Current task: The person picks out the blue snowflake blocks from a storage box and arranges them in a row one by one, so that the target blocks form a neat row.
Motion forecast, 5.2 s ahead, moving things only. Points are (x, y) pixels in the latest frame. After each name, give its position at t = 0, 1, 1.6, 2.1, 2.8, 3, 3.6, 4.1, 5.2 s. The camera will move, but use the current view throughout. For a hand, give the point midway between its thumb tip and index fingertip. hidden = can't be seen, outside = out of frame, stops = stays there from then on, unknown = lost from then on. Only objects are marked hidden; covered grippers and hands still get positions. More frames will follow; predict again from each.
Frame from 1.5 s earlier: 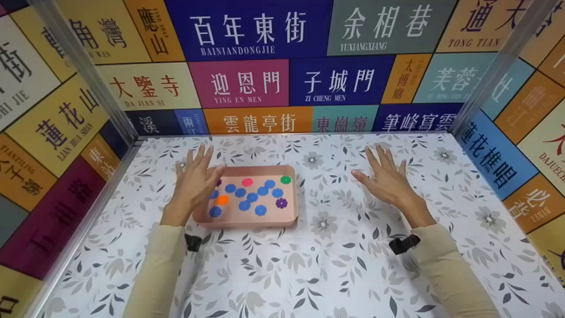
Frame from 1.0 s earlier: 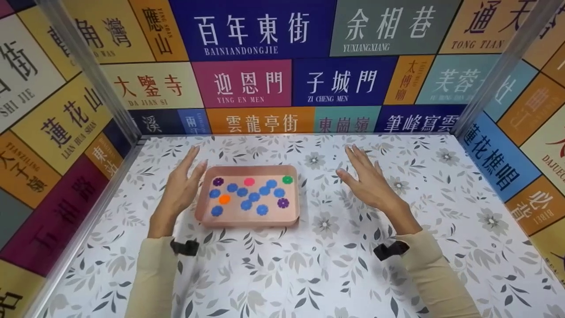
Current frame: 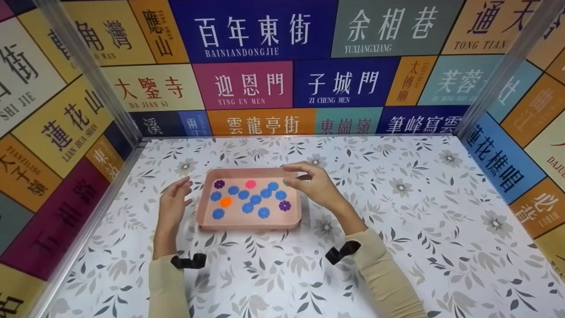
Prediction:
left hand: (194, 176) (204, 192) (204, 200) stops
right hand: (289, 171) (267, 196) (267, 204) (267, 208) (268, 208) (269, 208) (272, 208) (274, 208) (275, 199)

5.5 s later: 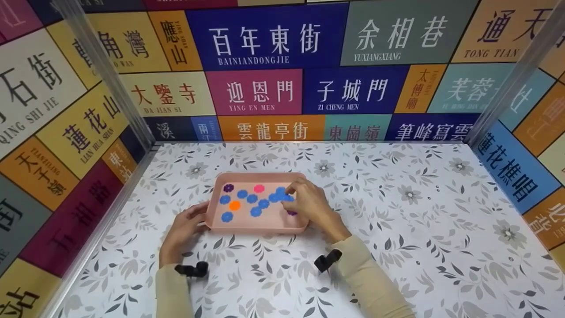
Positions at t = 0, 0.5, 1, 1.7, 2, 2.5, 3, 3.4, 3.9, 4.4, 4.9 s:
blue snowflake block: (288, 199) (308, 183) (325, 183) (326, 191) (326, 192) hidden hidden hidden (327, 193) stops
right hand: (290, 195) (313, 181) (330, 180) (332, 188) (332, 189) (328, 184) (312, 181) (302, 187) (296, 193) stops

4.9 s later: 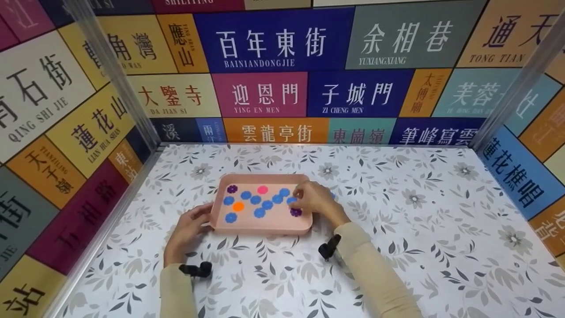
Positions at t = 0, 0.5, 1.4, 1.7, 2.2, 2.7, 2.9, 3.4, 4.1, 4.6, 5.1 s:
blue snowflake block: (291, 201) (291, 201) (293, 202) (293, 201) (294, 198) (297, 191) (302, 187) (326, 179) (342, 191) (342, 195) (340, 195)
right hand: (297, 197) (296, 197) (298, 198) (299, 198) (298, 193) (303, 187) (310, 183) (331, 177) (348, 187) stops

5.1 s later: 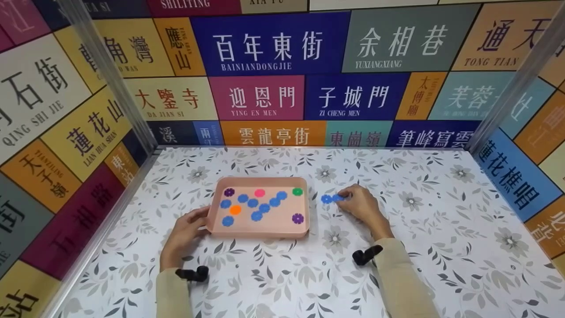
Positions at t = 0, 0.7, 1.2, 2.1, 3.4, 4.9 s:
right hand: (344, 194) (340, 187) (314, 189) (287, 187) (285, 188) (286, 192)

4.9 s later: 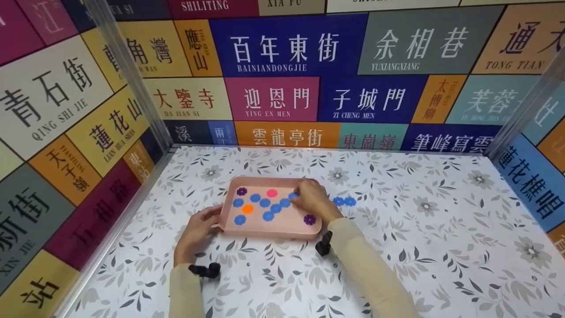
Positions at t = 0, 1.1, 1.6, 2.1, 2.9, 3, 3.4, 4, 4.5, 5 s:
blue snowflake block: (293, 196) (296, 191) (301, 192) (324, 194) (354, 188) (357, 189) (364, 197) stops
right hand: (299, 193) (301, 189) (308, 190) (329, 191) (360, 186) (363, 187) (369, 195) stops

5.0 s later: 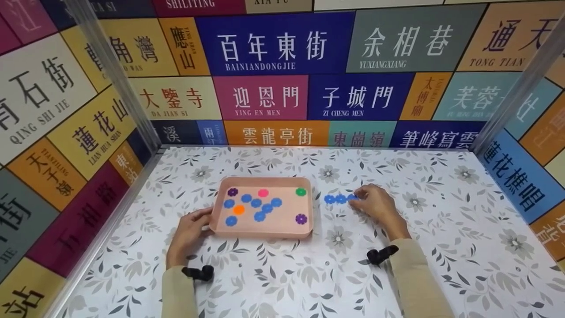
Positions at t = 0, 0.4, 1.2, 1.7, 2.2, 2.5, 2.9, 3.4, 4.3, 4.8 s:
right hand: (358, 194) (351, 186) (321, 187) (296, 191) (284, 197) stops

